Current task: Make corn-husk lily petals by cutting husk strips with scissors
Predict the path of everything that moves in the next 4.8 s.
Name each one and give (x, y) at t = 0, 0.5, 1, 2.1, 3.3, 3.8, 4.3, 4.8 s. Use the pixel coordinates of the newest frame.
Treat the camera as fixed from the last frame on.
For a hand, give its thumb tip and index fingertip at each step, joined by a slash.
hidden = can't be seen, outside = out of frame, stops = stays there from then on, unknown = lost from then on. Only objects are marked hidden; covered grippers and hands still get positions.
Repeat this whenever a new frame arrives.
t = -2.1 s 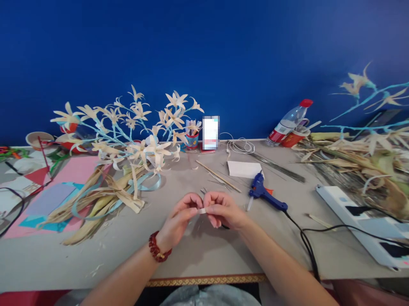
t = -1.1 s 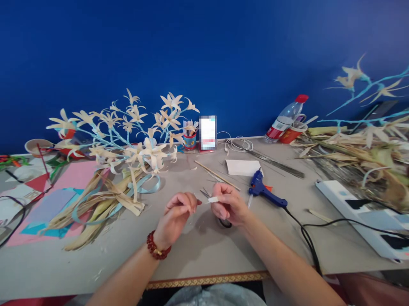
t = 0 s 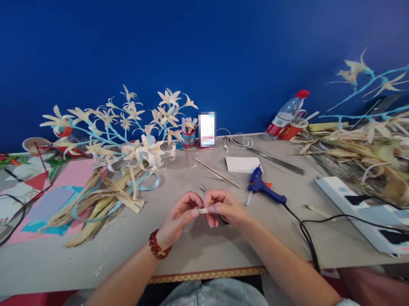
small pale husk piece: (203, 211) (202, 213) (204, 212) (201, 209) (192, 204) (191, 180) (193, 165) (195, 165)
left hand: (195, 209)/(199, 208) (196, 209)/(195, 214) (197, 210)/(195, 215) (198, 208)/(196, 211) (188, 203)/(186, 209) (188, 181)/(189, 180) (188, 167)/(192, 166) (188, 169)/(193, 164)
right hand: (208, 207)/(209, 209) (214, 200)/(214, 205) (208, 206)/(211, 207) (202, 210)/(207, 211) (208, 199)/(212, 201) (194, 223)/(198, 226) (194, 223)/(195, 223) (195, 218)/(195, 219)

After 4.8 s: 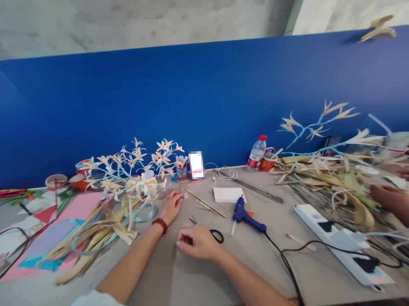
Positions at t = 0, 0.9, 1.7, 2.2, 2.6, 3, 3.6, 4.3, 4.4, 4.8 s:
long wide husk strip: (130, 214) (129, 210) (144, 241) (191, 205) (194, 206) (189, 206) (188, 208) (191, 205) (198, 206) (252, 194)
thin narrow husk strip: hidden hidden hidden hidden hidden hidden hidden (183, 228) (178, 226) (180, 212)
left hand: (180, 199)/(185, 194) (129, 227)/(128, 220) (146, 272)/(142, 264) (185, 235)/(185, 230) (190, 226)/(193, 228) (186, 221)/(186, 229) (185, 222)/(186, 230) (181, 220)/(182, 227) (179, 217)/(179, 224) (178, 216)/(180, 224)
right hand: (180, 245)/(181, 245) (186, 221)/(190, 228) (181, 230)/(185, 237) (190, 220)/(192, 223) (191, 214)/(196, 219) (187, 218)/(191, 222) (187, 224)/(191, 224) (191, 221)/(194, 222) (203, 212)/(208, 214) (254, 196)/(258, 200)

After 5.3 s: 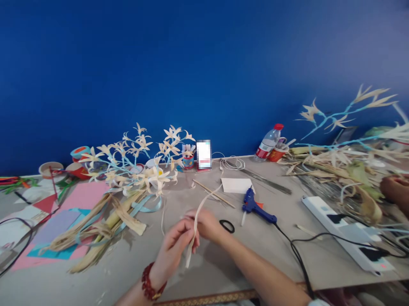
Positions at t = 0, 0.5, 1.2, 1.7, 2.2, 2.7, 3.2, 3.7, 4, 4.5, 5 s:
long wide husk strip: (197, 212) (206, 217) (216, 210) (228, 223) (215, 222) (211, 205) (217, 211) (220, 220) (228, 213) (228, 213) (226, 222)
wooden stick: (214, 194) (214, 194) (214, 194) (214, 194) (214, 194) (212, 193) (217, 185) (201, 215) (204, 214) (201, 223) (206, 231)
left hand: (193, 229)/(196, 242) (201, 229)/(200, 241) (205, 228)/(204, 233) (202, 226)/(204, 234) (196, 229)/(197, 236) (187, 221)/(188, 224) (191, 221)/(191, 221) (202, 226)/(204, 227) (204, 228)/(204, 232) (203, 228)/(204, 232) (201, 233)/(202, 238)
right hand: (183, 224)/(188, 229) (203, 221)/(203, 222) (207, 216)/(209, 221) (205, 221)/(208, 229) (216, 213)/(217, 234) (220, 199)/(220, 200) (221, 192)/(222, 192) (206, 225)/(209, 237) (210, 223)/(208, 234) (206, 227)/(208, 245) (208, 228)/(209, 249)

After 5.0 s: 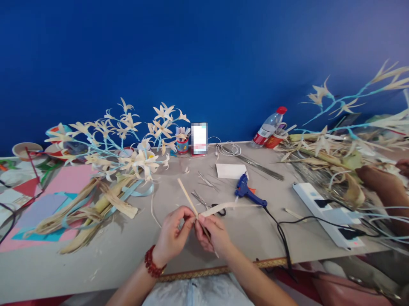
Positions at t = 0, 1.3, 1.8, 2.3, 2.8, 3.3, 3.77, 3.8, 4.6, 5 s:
long wide husk strip: (219, 207) (215, 202) (198, 218) (202, 208) (203, 214) (213, 211) (215, 206) (213, 207) (202, 199) (199, 193)
wooden stick: (197, 216) (196, 211) (200, 217) (193, 217) (220, 214) (199, 211) (194, 218) (195, 219) (194, 214) (196, 211)
left hand: (193, 218)/(193, 223) (191, 222)/(193, 214) (189, 216)/(190, 222) (188, 218)/(189, 222) (182, 214)/(183, 218) (185, 215)/(187, 219) (188, 220)/(189, 223) (188, 220)/(188, 223) (186, 216)/(186, 217) (188, 214)/(188, 215)
right hand: (200, 213)/(200, 233) (201, 213)/(204, 234) (202, 214)/(208, 236) (194, 216)/(202, 238) (222, 210)/(231, 236) (197, 217)/(203, 233) (194, 215)/(199, 240) (194, 215)/(199, 241) (194, 212)/(198, 233) (197, 206)/(199, 228)

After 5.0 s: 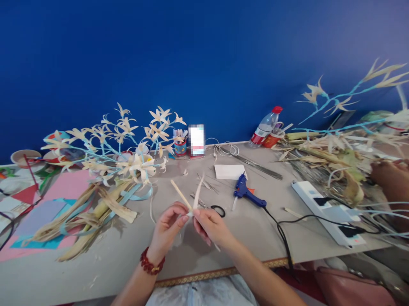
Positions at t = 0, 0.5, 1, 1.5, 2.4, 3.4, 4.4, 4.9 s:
long wide husk strip: (197, 196) (200, 198) (200, 197) (196, 201) (192, 204) (194, 204) (192, 217) (195, 207)
wooden stick: (194, 213) (192, 211) (194, 212) (192, 217) (192, 219) stops

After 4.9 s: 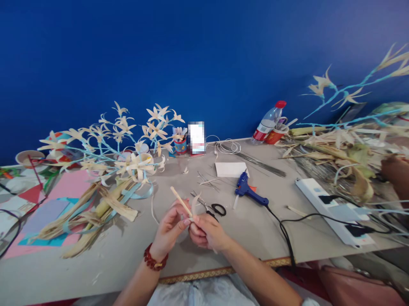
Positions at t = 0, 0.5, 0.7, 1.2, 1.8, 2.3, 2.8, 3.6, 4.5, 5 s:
long wide husk strip: (194, 207) (191, 217) (197, 205) (205, 206) (204, 204) (199, 203) (196, 209) (193, 211) (190, 190) (196, 191)
wooden stick: (194, 219) (198, 215) (196, 216) (196, 210) (192, 213) (191, 214) (197, 217) (206, 213) (219, 189) (208, 188)
left hand: (188, 219)/(187, 221) (184, 218)/(185, 216) (187, 217)/(187, 219) (185, 216)/(187, 216) (185, 212)/(188, 217) (186, 213)/(187, 216) (184, 213)/(185, 217) (178, 213)/(180, 217) (170, 204)/(171, 204) (179, 208)/(182, 205)
right hand: (196, 215)/(202, 234) (200, 210)/(207, 230) (198, 209)/(202, 229) (195, 210)/(197, 229) (191, 211)/(194, 230) (191, 211)/(196, 232) (197, 209)/(204, 229) (206, 201)/(213, 226) (213, 182)/(210, 187) (187, 203)/(188, 204)

